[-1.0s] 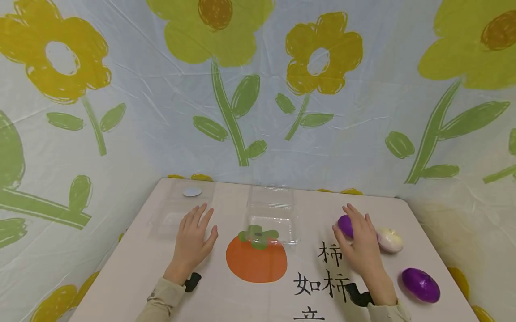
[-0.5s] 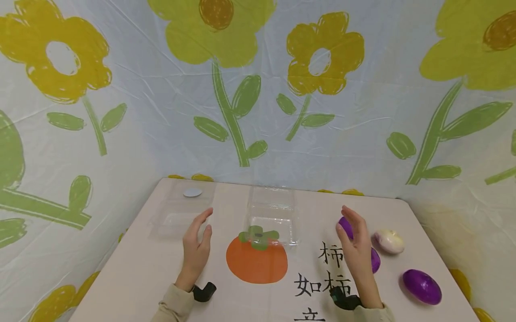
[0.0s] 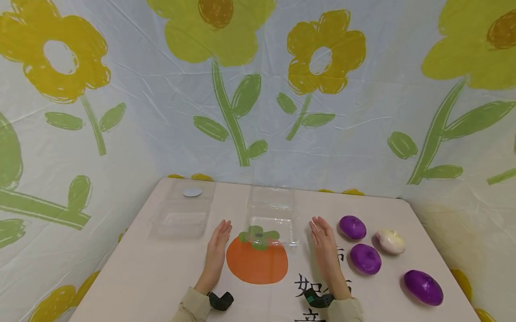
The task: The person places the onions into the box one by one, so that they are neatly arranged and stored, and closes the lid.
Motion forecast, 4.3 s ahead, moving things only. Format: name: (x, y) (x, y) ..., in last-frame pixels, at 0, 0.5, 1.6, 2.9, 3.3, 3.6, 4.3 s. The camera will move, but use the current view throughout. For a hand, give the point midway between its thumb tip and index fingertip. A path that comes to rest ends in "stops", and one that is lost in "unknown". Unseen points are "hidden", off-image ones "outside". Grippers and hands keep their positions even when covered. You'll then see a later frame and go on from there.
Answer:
clear plastic clamshell box: (272, 224) (272, 224) (272, 231) (271, 249) stops
left hand: (227, 227) (248, 225) (250, 236) (247, 249) (249, 253) stops
right hand: (320, 224) (302, 227) (299, 237) (298, 254) (299, 254) (300, 253) (309, 242)

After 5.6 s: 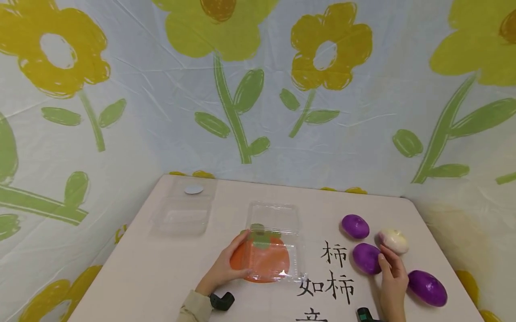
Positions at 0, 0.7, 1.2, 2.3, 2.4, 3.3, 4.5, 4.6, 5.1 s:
purple onion: (368, 259) (368, 258) (368, 258) (364, 252) (363, 251) (344, 241) (304, 237) (301, 238) (278, 248)
right hand: (386, 252) (374, 255) (373, 256) (369, 250) (367, 249) (348, 241) (306, 237) (301, 238) (277, 248)

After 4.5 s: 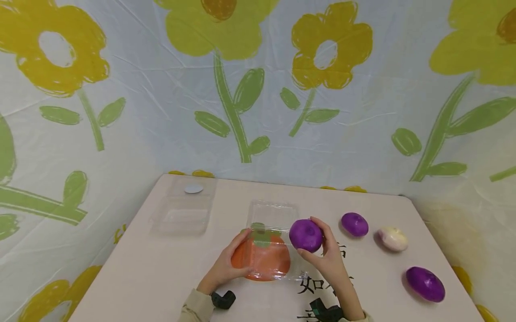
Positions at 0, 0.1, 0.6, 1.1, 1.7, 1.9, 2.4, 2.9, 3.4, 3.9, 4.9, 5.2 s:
purple onion: (306, 235) (302, 237) (280, 247) (269, 253) (264, 249) stops
right hand: (307, 235) (302, 236) (278, 246) (267, 254) (263, 250) (260, 249) (262, 248) (265, 251) (264, 250) (268, 245) (333, 225) (350, 224)

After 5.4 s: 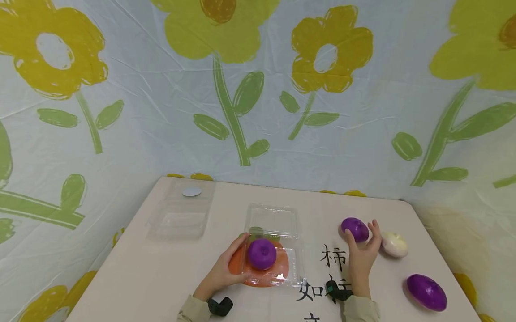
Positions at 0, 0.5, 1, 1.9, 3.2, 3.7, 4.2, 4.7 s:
purple onion: (354, 230) (354, 230) (354, 231) (355, 220) (317, 238) (300, 258) (290, 265) (289, 266)
right hand: (361, 228) (360, 228) (360, 229) (362, 220) (318, 242) (299, 260) (287, 266) (284, 265)

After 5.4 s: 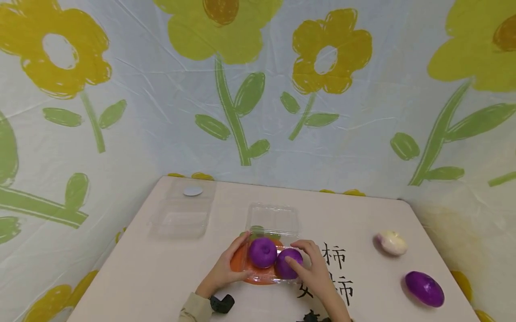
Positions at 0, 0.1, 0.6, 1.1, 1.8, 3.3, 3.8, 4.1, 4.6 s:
right hand: (291, 255) (294, 249) (308, 236) (305, 238) stops

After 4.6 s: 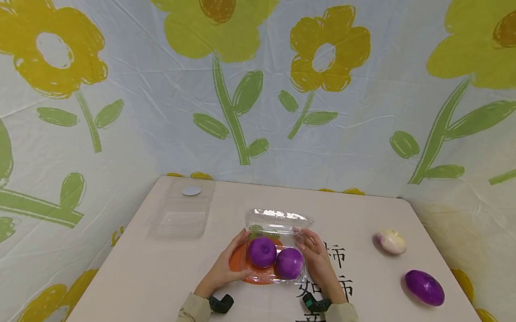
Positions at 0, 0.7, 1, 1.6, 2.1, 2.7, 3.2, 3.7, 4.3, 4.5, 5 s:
left hand: (249, 253) (249, 253) (248, 253) (244, 247) (248, 255) (245, 267) (247, 274) stops
right hand: (302, 240) (301, 242) (301, 241) (308, 251) (306, 259) (306, 263) (302, 278) stops

